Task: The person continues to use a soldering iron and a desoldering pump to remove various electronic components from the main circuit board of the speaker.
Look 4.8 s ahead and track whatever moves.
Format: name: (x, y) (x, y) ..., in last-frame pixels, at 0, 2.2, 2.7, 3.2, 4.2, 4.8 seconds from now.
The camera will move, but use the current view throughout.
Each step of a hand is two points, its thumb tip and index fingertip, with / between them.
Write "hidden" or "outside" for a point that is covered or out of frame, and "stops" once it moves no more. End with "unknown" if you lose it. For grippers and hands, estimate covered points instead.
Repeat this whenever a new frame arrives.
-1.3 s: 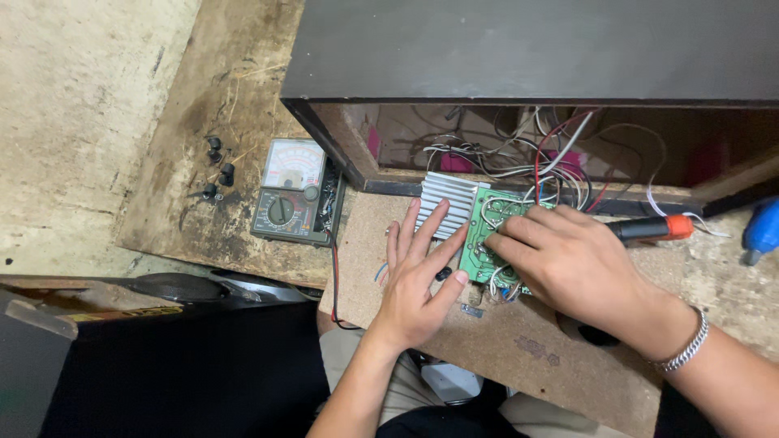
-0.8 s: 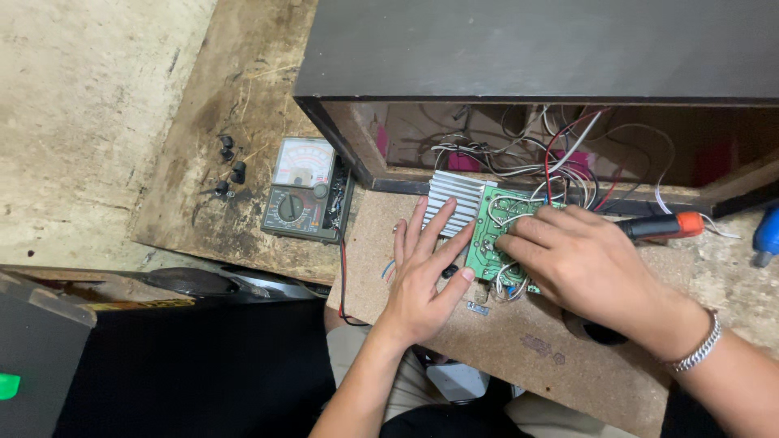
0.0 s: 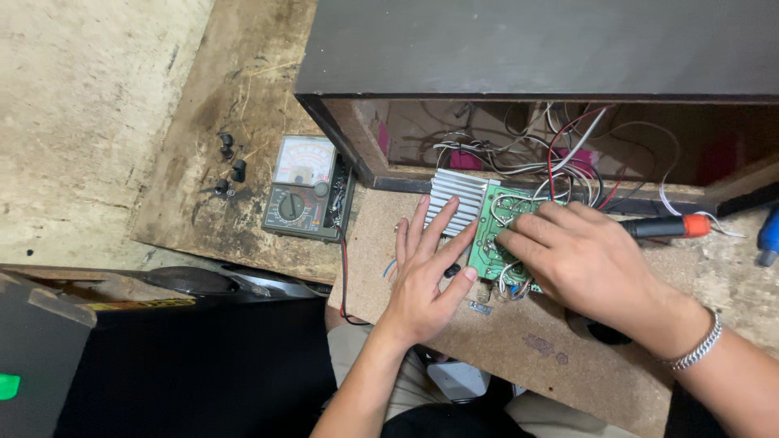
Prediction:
red multimeter probe: hidden (461, 420) (569, 426) outside (450, 296) (445, 295)
black multimeter probe: hidden hidden hidden hidden (594, 283) (558, 283)
left hand: (473, 270)/(478, 224) (333, 377)/(360, 369) unknown
right hand: (522, 261)/(505, 238) (487, 411)/(483, 408) (548, 408)/(555, 401) unknown

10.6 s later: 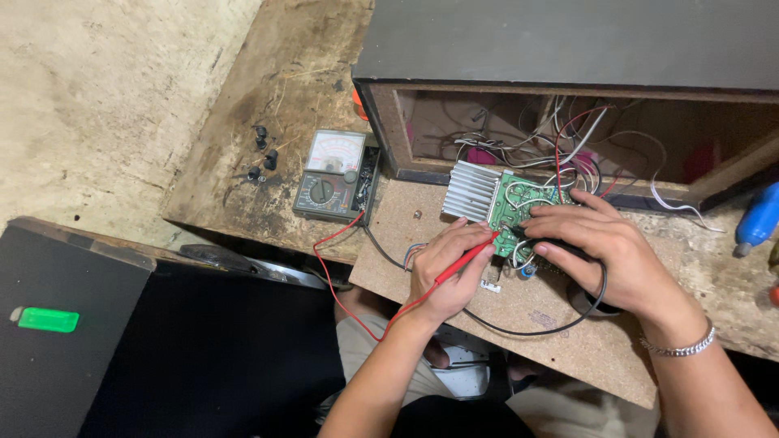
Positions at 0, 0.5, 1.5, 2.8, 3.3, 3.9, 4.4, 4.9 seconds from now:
black multimeter probe: (560, 246) (562, 245) (564, 244) (526, 276) stops
small pliers: hidden hidden hidden hidden (559, 227) (546, 230) (548, 230) (540, 232)
left hand: (492, 247)/(491, 238) (491, 246)/(491, 238) (493, 246)/(493, 237) (492, 229)/(496, 204) (494, 234)/(485, 224) (493, 234)/(482, 224) stops
right hand: (538, 252)/(528, 238) (540, 251)/(530, 235) (547, 250)/(533, 231) (771, 241)/(750, 245) (565, 244)/(589, 243) (538, 228)/(566, 249) (543, 228)/(574, 246) (553, 250)/(569, 234)

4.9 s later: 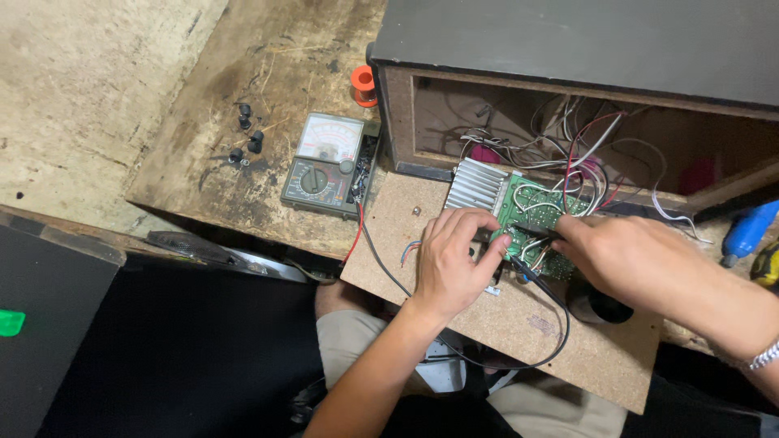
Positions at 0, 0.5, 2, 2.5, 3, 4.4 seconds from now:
black multimeter probe: (537, 280) (537, 280) (537, 280) (537, 280) (537, 280) (647, 250)
left hand: (505, 236)/(494, 230) (505, 238)/(495, 231) (513, 236)/(523, 226) (519, 239)/(528, 230) (517, 238)/(512, 218) (519, 225)/(512, 212)

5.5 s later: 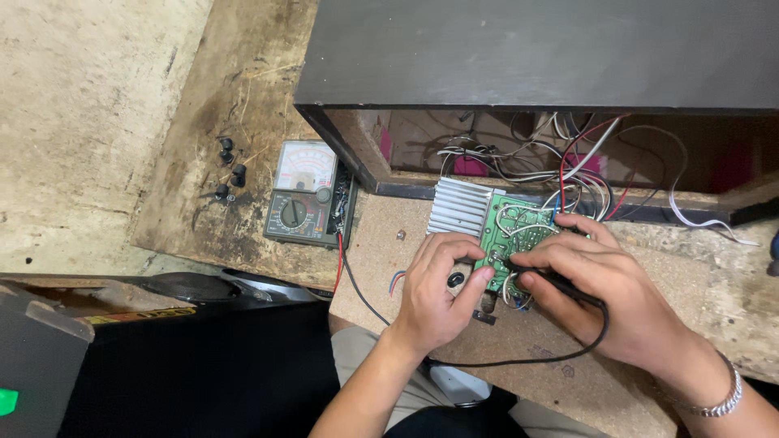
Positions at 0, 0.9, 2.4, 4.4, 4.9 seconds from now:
orange solder spool: hidden hidden hidden (326, 89) (468, 413)
left hand: (486, 266)/(478, 254) (487, 269)/(479, 257) (487, 270)/(478, 258) (329, 101)/(316, 86) (490, 392)/(481, 376)

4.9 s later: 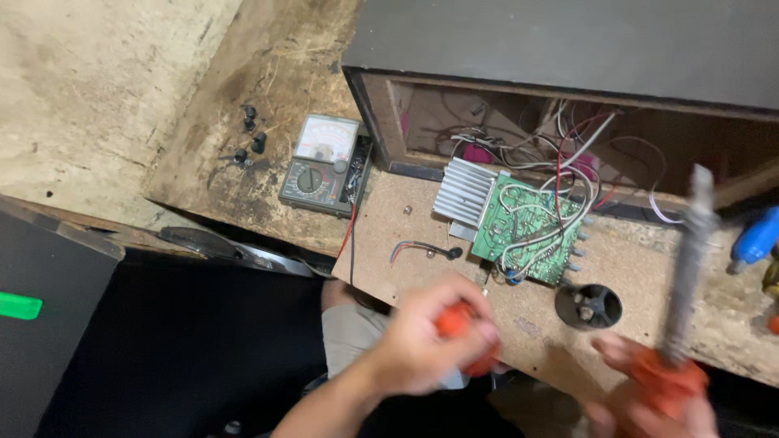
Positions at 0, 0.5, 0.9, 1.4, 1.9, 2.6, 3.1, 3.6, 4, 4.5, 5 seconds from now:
orange solder spool: (466, 337) (503, 374) (444, 260) (448, 260) (456, 266) (450, 260) (450, 260) (452, 260) (453, 260) (461, 255) (473, 248)
orange-handled soldering iron: (669, 365) (606, 330) (660, 283) (649, 234) (638, 226) (636, 228) (634, 229) (638, 233) (634, 243) (626, 250) (624, 252)
left hand: (486, 323)/(480, 309) (501, 379)/(520, 358) (464, 238)/(462, 240) (467, 238)/(468, 242) (476, 246)/(476, 251) (468, 237)/(470, 240) (469, 238)/(470, 241) (469, 239)/(470, 242) (471, 238)/(470, 240) (479, 235)/(477, 238) (485, 233)/(479, 236)
right hand: (635, 381)/(614, 365) (577, 379)/(593, 359) (720, 296)/(694, 279) (705, 224)/(682, 229) (688, 210)/(666, 214) (684, 215)/(664, 218) (682, 215)/(662, 219) (685, 222)/(663, 221) (675, 237)/(663, 233) (660, 244)/(654, 236) (656, 250)/(649, 240)

